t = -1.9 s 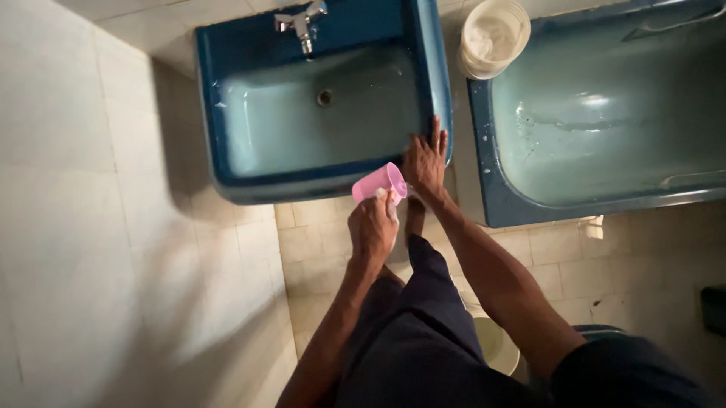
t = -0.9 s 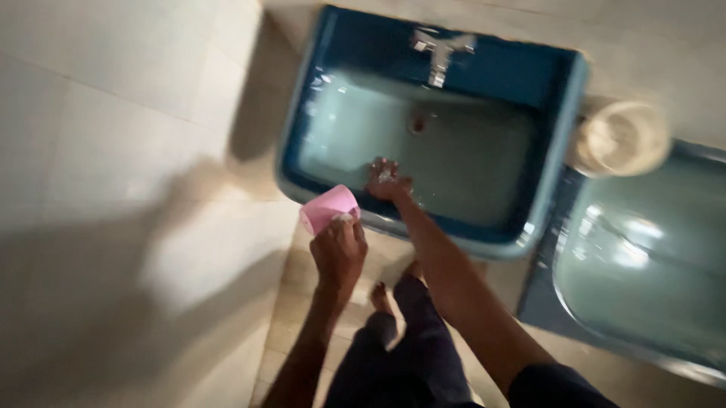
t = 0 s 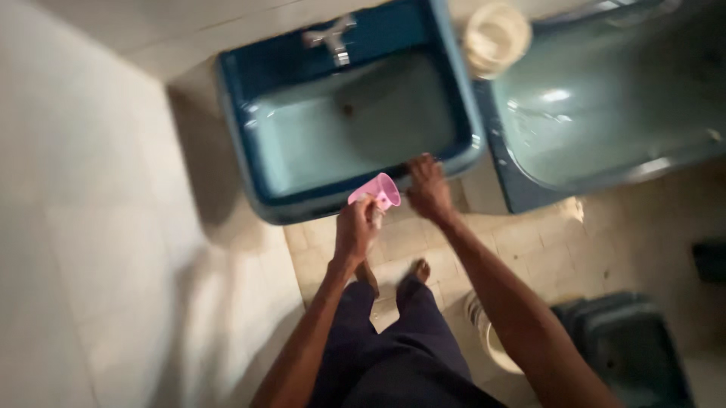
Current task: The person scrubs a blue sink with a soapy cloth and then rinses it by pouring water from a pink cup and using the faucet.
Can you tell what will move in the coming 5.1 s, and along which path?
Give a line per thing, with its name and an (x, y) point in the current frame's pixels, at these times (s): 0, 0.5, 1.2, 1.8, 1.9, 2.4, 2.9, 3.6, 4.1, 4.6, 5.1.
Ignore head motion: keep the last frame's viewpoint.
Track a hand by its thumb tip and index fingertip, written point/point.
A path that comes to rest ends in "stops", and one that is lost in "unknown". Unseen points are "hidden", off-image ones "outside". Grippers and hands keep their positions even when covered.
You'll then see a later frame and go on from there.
pink plastic cup: (377, 193) (520, 276) (533, 354) (501, 347) (510, 349) (615, 346) (598, 229) (359, 190) (281, 227) (258, 248) (261, 252)
left hand: (379, 205)/(377, 201) (522, 282)/(505, 278) (528, 363)/(522, 361) (498, 348)/(494, 337) (504, 349)/(498, 342) (615, 345)/(592, 350) (584, 233)/(570, 253) (347, 204)/(357, 225) (271, 248)/(291, 259) (251, 263)/(260, 274) (253, 267)/(252, 278)
right hand: (409, 189)/(410, 164) (533, 304)/(524, 309) (517, 403)/(509, 402) outside outside (587, 383)/(578, 377) (610, 247)/(603, 240) (411, 177)/(407, 173) (347, 199)/(349, 188) (309, 222)/(306, 216) (304, 230)/(296, 215)

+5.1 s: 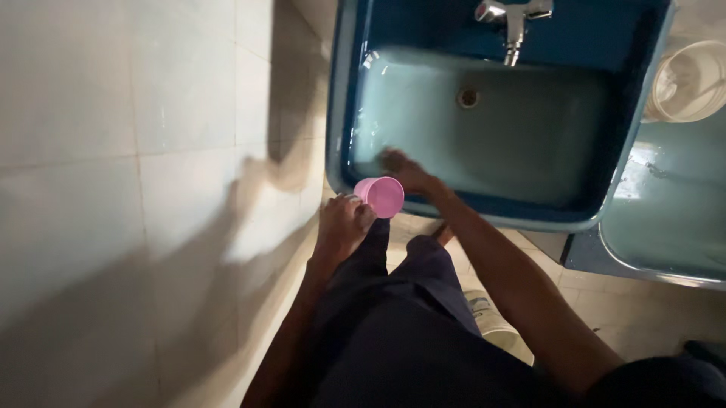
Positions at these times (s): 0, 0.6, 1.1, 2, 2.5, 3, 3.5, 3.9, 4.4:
pink plastic cup: (380, 197) (363, 167) (370, 157) (364, 149) (388, 161) (496, 169) (594, 165) (622, 130) (616, 109)
left hand: (372, 208)/(362, 214) (358, 178)/(351, 184) (367, 168)/(358, 176) (361, 157)/(355, 171) (389, 172)/(376, 179) (500, 184)/(482, 183) (603, 180)/(578, 180) (631, 144)/(602, 150) (630, 120)/(596, 130)
right hand: (385, 179)/(381, 162) (380, 76)/(394, 78) (366, 189)/(365, 180) (372, 100)/(388, 92) (394, 180)/(411, 153) (543, 180)/(558, 161) (538, 161)/(548, 134) (576, 105)/(590, 88) (595, 65)/(577, 63)

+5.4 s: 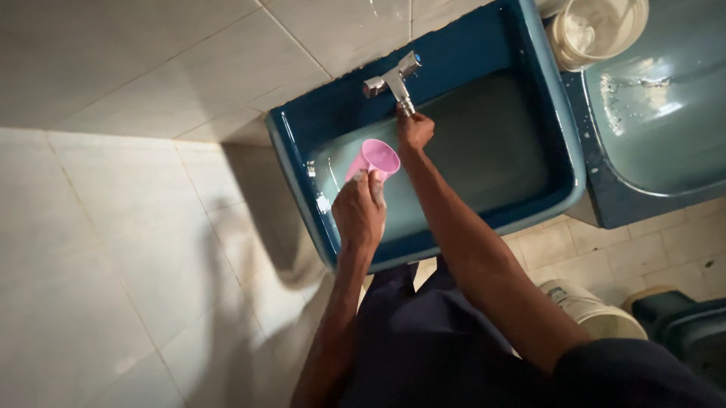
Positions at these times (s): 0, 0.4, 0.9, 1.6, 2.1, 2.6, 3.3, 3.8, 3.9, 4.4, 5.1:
pink plastic cup: (374, 162) (357, 166) (351, 191) (375, 198) (427, 164) (493, 188) (527, 205) (511, 193) (511, 191) (509, 184) (612, 312)
left hand: (377, 174)/(370, 176) (361, 183)/(357, 184) (350, 203)/(349, 210) (379, 207)/(374, 212) (450, 173)/(446, 169) (512, 204)/(502, 197) (534, 207)/(522, 201) (517, 192)/(500, 199) (513, 190)/(500, 195) (508, 189)/(495, 192) (614, 319)/(600, 307)
right hand: (400, 107)/(403, 117) (367, 110)/(392, 113) (363, 172)/(355, 144) (395, 170)/(400, 146) (465, 116)/(460, 108) (472, 198)/(479, 177) (514, 211)/(517, 208) (471, 222)/(473, 206) (466, 219)/(471, 203) (539, 220)/(540, 206) (567, 346)/(568, 335)

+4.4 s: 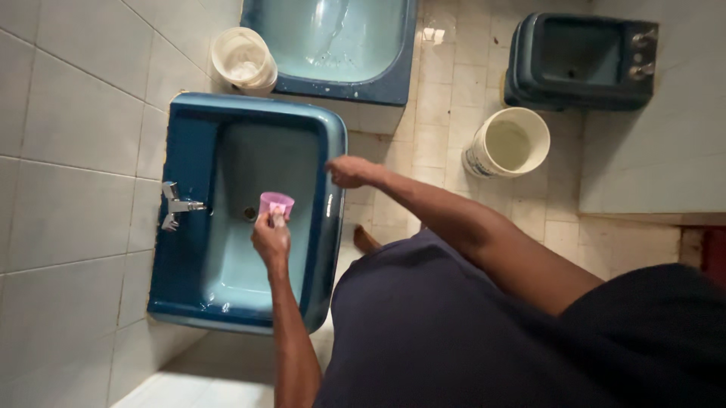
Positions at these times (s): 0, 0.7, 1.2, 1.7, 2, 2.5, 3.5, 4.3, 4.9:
pink plastic cup: (276, 207) (412, 156) (510, 154) (528, 159) (500, 161) (487, 173) (456, 111) (267, 354) (258, 335)
left hand: (277, 211)/(283, 218) (416, 158)/(409, 162) (514, 163)/(499, 167) (533, 164)/(520, 165) (500, 168)/(496, 170) (479, 176)/(479, 177) (447, 123)/(454, 139) (266, 370)/(276, 368) (267, 342)/(269, 345)
right hand: (335, 178)/(328, 171) (471, 180)/(466, 173) (544, 200)/(541, 195) (555, 202)/(554, 194) (538, 198)/(540, 191) (548, 223)/(546, 217) (516, 129)/(508, 122) (301, 255)/(307, 258) (283, 239)/(289, 241)

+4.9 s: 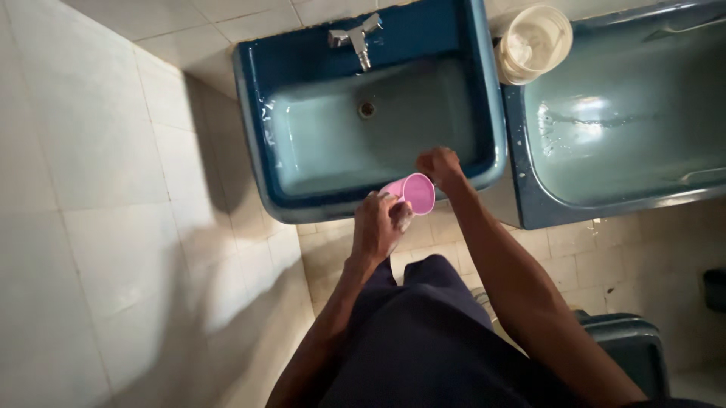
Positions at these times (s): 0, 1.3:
pink plastic cup: (410, 195) (249, 221)
left hand: (410, 207)/(399, 207) (254, 231)/(255, 239)
right hand: (424, 157)/(421, 163) (256, 185)/(275, 162)

